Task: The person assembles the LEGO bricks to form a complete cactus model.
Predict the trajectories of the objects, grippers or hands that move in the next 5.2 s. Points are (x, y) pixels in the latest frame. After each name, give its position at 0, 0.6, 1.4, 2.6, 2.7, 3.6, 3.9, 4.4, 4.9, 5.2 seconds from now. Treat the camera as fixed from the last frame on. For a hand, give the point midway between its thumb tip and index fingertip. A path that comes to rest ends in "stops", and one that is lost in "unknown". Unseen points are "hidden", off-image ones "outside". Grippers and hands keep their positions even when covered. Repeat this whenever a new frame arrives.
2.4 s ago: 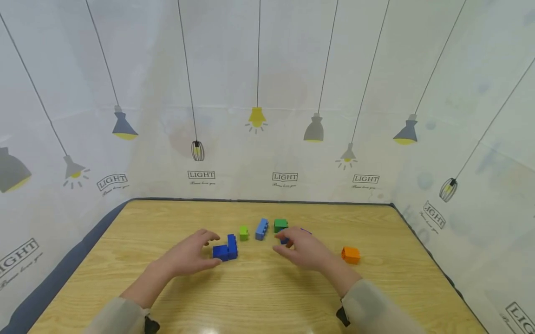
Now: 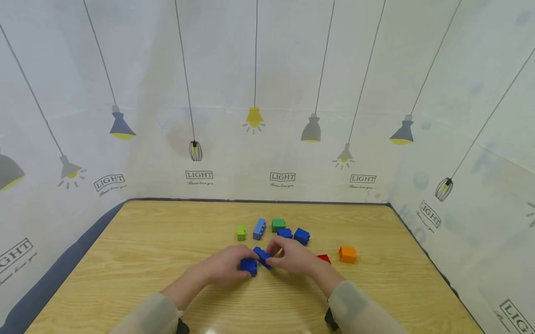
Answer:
dark blue square brick: (248, 267) (257, 267) (263, 273) (265, 272) (266, 273) stops
dark blue long brick: (263, 258) (279, 261) (289, 252) (279, 260) stops
left hand: (256, 263) (263, 262) (264, 268) (265, 266) (266, 265) (269, 263) (269, 263) (269, 259) stops
right hand: (267, 254) (282, 258) (293, 252) (278, 255) (277, 256) stops

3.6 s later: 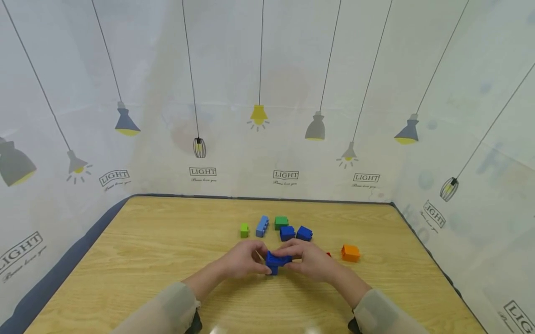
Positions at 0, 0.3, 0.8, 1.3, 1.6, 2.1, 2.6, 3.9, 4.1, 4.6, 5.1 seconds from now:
left hand: (271, 261) (272, 260) (272, 256) (271, 258) (272, 254) (273, 254) (272, 254) (247, 224) (250, 224) (247, 228) (242, 230)

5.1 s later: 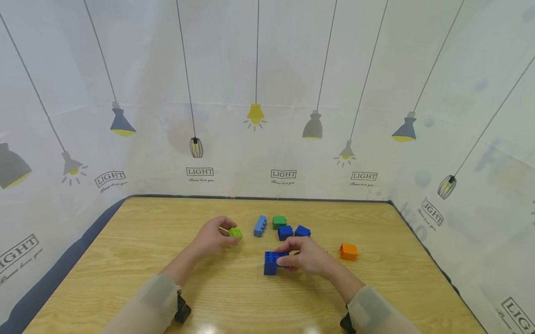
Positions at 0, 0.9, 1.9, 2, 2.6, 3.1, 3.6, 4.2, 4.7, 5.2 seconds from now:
lime green square brick: (236, 233) (264, 249) (270, 254) stops
left hand: (240, 230) (266, 244) (273, 250) (273, 250) (273, 250) (274, 249) (273, 250) (273, 250) (273, 249) (271, 242)

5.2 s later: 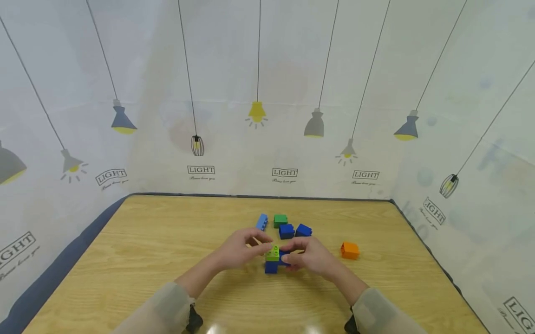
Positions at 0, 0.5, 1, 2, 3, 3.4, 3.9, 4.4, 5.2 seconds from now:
light blue long brick: (262, 223) (262, 223) (262, 225) (257, 223) (250, 233) (252, 232) (264, 245) (267, 247) (267, 248)
left hand: (272, 240) (257, 223) (261, 220) (255, 223) (250, 223) (258, 227) (272, 238) (276, 241) (276, 243)

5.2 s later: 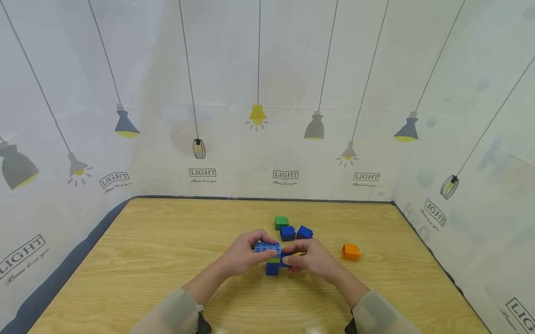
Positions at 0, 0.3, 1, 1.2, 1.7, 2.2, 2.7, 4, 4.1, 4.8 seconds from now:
green square brick: (282, 223) (282, 223) (282, 223) (282, 223) (282, 223) (282, 223) (282, 223) (282, 222) (282, 222) (260, 220)
left hand: (277, 244) (277, 244) (277, 244) (277, 244) (277, 244) (274, 236) (266, 218) (281, 217) (281, 218) (261, 214)

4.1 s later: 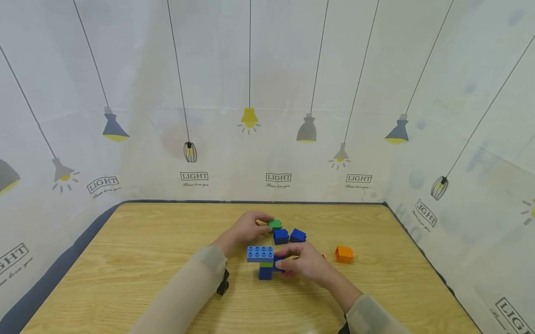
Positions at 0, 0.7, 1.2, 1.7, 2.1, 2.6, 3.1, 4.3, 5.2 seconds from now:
green square brick: (275, 225) (253, 223) (247, 234) (245, 241) (247, 244) stops
left hand: (274, 221) (254, 217) (250, 229) (248, 236) (250, 238) (252, 236) stops

